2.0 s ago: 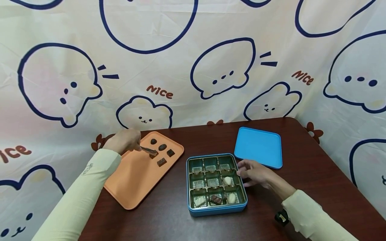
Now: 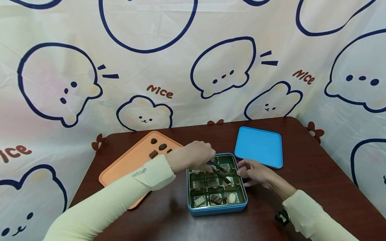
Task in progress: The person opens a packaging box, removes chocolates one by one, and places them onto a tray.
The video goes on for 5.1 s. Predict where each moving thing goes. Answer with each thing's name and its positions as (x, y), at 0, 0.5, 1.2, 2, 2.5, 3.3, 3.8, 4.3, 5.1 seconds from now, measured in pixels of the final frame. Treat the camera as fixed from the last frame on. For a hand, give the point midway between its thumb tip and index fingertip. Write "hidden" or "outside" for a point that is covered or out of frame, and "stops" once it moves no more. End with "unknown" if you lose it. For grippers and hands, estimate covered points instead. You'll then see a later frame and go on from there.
metal tongs: (218, 170) (222, 174) (224, 177) (224, 176) (224, 171) (202, 143) (182, 135) (165, 135) hidden
round white chocolate: (228, 180) (228, 180) (228, 180) (230, 180) (230, 176) (210, 149) (190, 140) (173, 139) hidden
left hand: (207, 169) (211, 169) (217, 165) (215, 164) (212, 163) (186, 142) (165, 136) (148, 136) unknown

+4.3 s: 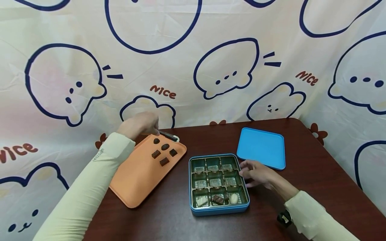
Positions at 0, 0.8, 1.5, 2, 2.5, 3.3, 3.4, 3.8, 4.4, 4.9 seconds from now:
metal tongs: (168, 135) hidden hidden (139, 144) (151, 138) (175, 158) (177, 162) (191, 184) (195, 191) (197, 195)
round white chocolate: (176, 139) hidden hidden (146, 148) stops

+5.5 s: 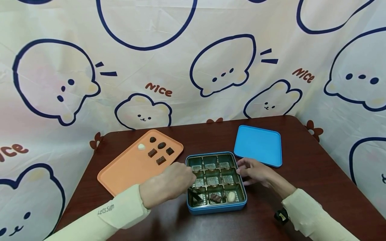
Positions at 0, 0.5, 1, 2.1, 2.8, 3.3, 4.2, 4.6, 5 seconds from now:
metal tongs: (194, 194) (195, 192) (193, 182) (156, 155) (145, 163) (144, 163) (188, 169) (207, 185) (210, 189)
white rectangular chocolate: (200, 198) (199, 197) (200, 189) (162, 161) (151, 169) (149, 170) hidden hidden (150, 169)
left hand: (180, 185) (180, 186) (176, 175) (141, 157) (131, 161) (131, 162) (173, 172) (191, 184) (194, 186)

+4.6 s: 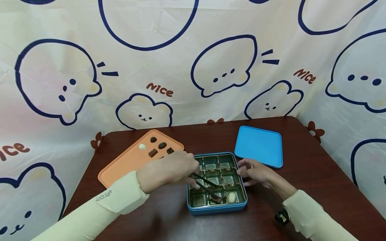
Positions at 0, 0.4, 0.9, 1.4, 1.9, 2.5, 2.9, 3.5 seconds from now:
metal tongs: (207, 185) (210, 189) (210, 191) (211, 191) (212, 192) (213, 191) (209, 182) (190, 160)
brown ridged chocolate: (216, 199) (216, 199) (216, 199) (217, 197) (219, 197) (222, 197) (220, 189) (201, 164)
left hand: (192, 184) (194, 186) (195, 188) (198, 184) (198, 186) (196, 186) (192, 179) (172, 161)

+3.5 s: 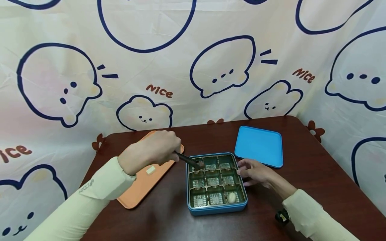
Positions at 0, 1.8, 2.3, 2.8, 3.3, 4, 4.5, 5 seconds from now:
metal tongs: (189, 160) hidden (135, 157) (147, 148) (185, 156) (217, 183) (221, 186) (226, 191)
brown ridged chocolate: (200, 164) hidden (141, 161) stops

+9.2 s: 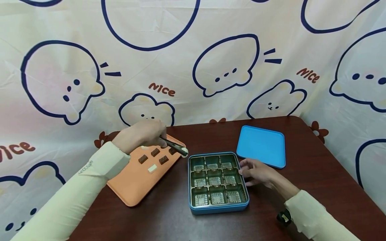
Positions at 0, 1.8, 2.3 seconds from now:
metal tongs: (174, 146) (132, 147) (129, 149)
oval white chocolate: (184, 151) (140, 152) (136, 154)
left hand: (158, 148) (117, 147) (114, 150)

